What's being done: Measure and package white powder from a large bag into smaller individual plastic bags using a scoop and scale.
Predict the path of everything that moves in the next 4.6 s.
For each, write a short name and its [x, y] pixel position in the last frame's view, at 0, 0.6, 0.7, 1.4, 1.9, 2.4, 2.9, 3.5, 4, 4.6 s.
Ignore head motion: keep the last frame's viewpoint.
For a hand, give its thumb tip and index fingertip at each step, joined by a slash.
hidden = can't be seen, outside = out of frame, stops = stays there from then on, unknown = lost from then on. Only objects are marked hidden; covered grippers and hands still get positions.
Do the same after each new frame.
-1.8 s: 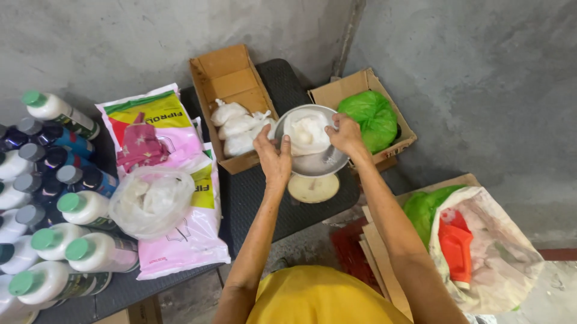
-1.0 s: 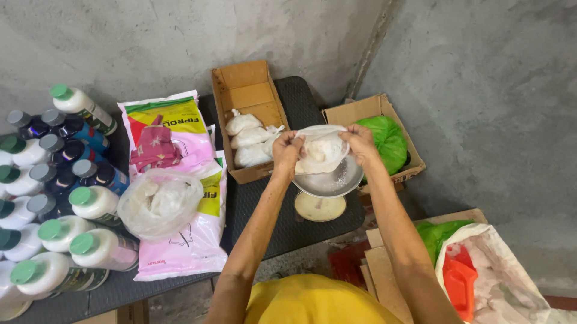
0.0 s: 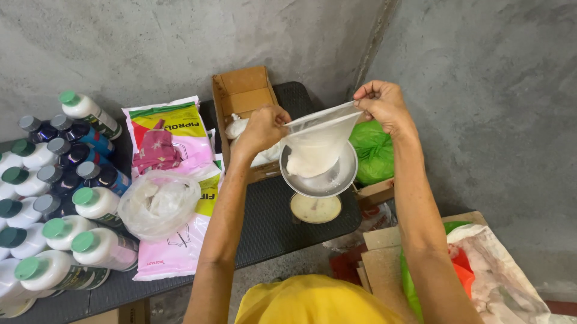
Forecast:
small clear plastic bag of white powder: [317, 144] [313, 141] [314, 142] [316, 134] [313, 142] [322, 146] [320, 144] [309, 141] [328, 151] [324, 162]
left hand: [284, 130]/[287, 121] [284, 97]/[286, 88] [281, 97]/[283, 84] [314, 162]/[295, 121] [316, 123]/[321, 118] [330, 122]/[332, 115] [324, 176]/[320, 151] [330, 155]/[326, 154] [323, 157]/[323, 148] [326, 164]/[323, 150]
right hand: [357, 104]/[358, 98] [335, 143]/[334, 102] [333, 118]/[332, 114] [351, 93]/[353, 95] [323, 172]/[325, 139] [311, 158]/[313, 143] [317, 151]/[315, 142] [315, 149]/[307, 139] [367, 95]/[368, 99] [331, 150]/[333, 152]

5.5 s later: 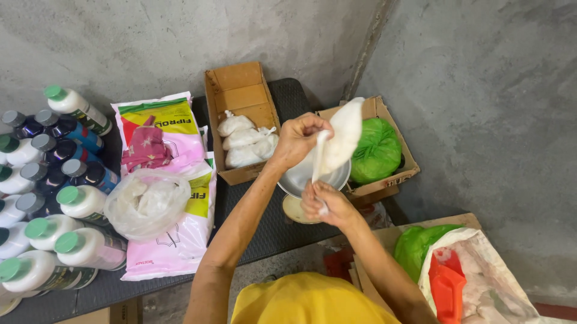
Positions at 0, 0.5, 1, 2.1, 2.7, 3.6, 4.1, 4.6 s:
small clear plastic bag of white powder: [337, 142] [316, 169] [311, 159] [308, 163] [309, 162] [315, 165] [314, 158] [249, 154]
left hand: [327, 136]/[329, 132] [313, 157]/[313, 155] [302, 153]/[305, 154] [304, 159]/[307, 157] [308, 157]/[309, 155] [311, 159]/[306, 156] [306, 157]/[290, 139] [241, 146]/[239, 142]
right hand: [318, 186]/[315, 198] [342, 150]/[343, 157] [319, 137]/[316, 134] [310, 155]/[310, 152] [310, 155]/[311, 154] [316, 153]/[319, 142] [322, 144]/[323, 145] [256, 137]/[256, 136]

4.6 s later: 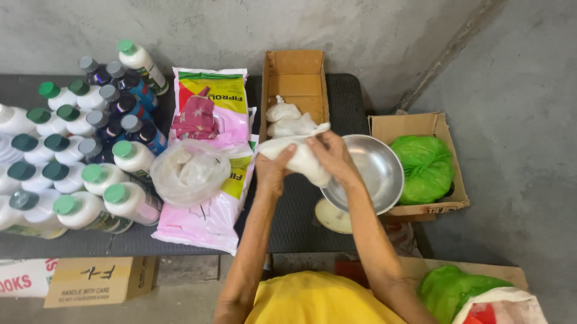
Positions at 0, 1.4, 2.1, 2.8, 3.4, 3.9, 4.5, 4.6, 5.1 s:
small clear plastic bag of white powder: [298, 156] [288, 137] [280, 141] stops
small clear plastic bag: hidden hidden hidden [169, 157] [175, 161] [181, 157] [184, 160] [183, 162] [203, 147]
left hand: [293, 147]/[291, 141] [281, 141]/[282, 135] [182, 170]/[175, 158] [150, 157]/[145, 157] [168, 167]/[162, 166] [156, 166]/[152, 159] [175, 155]/[179, 155] [165, 152]/[169, 152] [193, 168]/[193, 153]
right hand: [310, 140]/[310, 139] [293, 139]/[296, 132] [229, 162]/[227, 156] [185, 160]/[189, 150] [198, 139]/[193, 145] [211, 141]/[215, 138] [191, 161]/[195, 160] [197, 158]/[198, 158] [229, 124]/[224, 124]

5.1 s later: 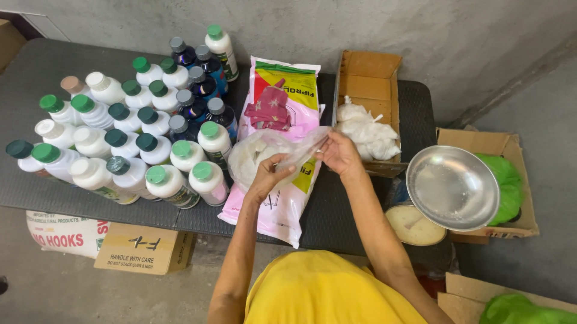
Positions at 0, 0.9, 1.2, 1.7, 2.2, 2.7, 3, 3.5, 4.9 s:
small clear plastic bag: [302, 151] [315, 165] [313, 166] [316, 171] [332, 188] [344, 195] [354, 207] [362, 223] [465, 197]
left hand: [292, 171]/[292, 156] [303, 165]/[303, 164] [294, 155]/[295, 148] [294, 148]/[296, 153] [323, 183]/[321, 186] [328, 177]/[328, 177] [345, 216]/[342, 209] [331, 211]/[328, 201] [434, 204]/[450, 184]
right hand: [330, 131]/[325, 131] [343, 147]/[339, 147] [328, 167]/[327, 168] [342, 169]/[339, 168] [357, 179]/[353, 177] [360, 210]/[366, 189] [367, 215]/[380, 195] [397, 236]/[403, 231] [490, 220]/[488, 184]

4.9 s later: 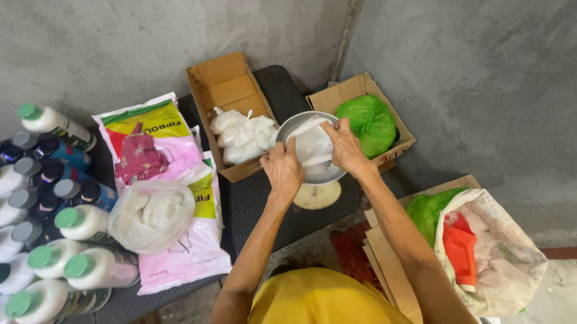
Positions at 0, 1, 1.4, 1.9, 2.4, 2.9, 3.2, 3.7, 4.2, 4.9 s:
small clear plastic bag: [312, 142] [323, 155] stops
red plastic scoop: [459, 247] [459, 247] [456, 246] [461, 256] [492, 248] [476, 240] [461, 238] [462, 231] [456, 249] [469, 246]
left hand: [291, 162]/[292, 138] [386, 185]/[386, 162] [431, 215]/[436, 200] [456, 219]/[461, 200] [473, 208]/[476, 190] [476, 204]/[476, 189] [475, 204]/[473, 192] [471, 204]/[472, 191] [461, 209]/[461, 201] [457, 199]/[460, 190]
right hand: [339, 149]/[320, 123] [429, 207]/[435, 193] [468, 267]/[477, 261] [473, 271]/[493, 271] [513, 259]/[513, 256] [491, 251]/[494, 246] [472, 243]/[479, 243] [476, 241]/[484, 246] [472, 259]/[481, 260] [483, 264]/[493, 269]

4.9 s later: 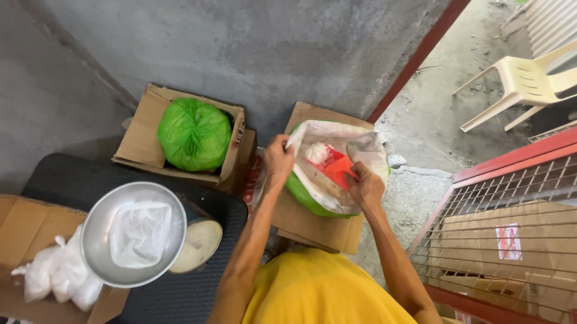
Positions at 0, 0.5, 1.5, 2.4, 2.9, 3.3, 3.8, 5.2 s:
small clear plastic bag: [140, 234] [140, 234] [140, 234] [135, 225] [129, 220] [126, 232] [126, 233] [121, 231]
red plastic scoop: [333, 165] [313, 156] [335, 160] [211, 201] [127, 254] [102, 261] [76, 279] [125, 236]
left hand: [292, 145]/[288, 137] [288, 146]/[286, 138] [308, 164]/[304, 161] [120, 249]/[97, 240] [110, 248]/[103, 246] [97, 250]/[99, 249] [90, 248]/[89, 244] [106, 253]/[70, 254]
right hand: [346, 175]/[353, 173] [326, 168]/[333, 166] [352, 170]/[359, 170] [249, 181]/[253, 175] [159, 222]/[148, 208] [137, 217]/[115, 216] [118, 223]/[99, 233] [172, 197]/[167, 185]

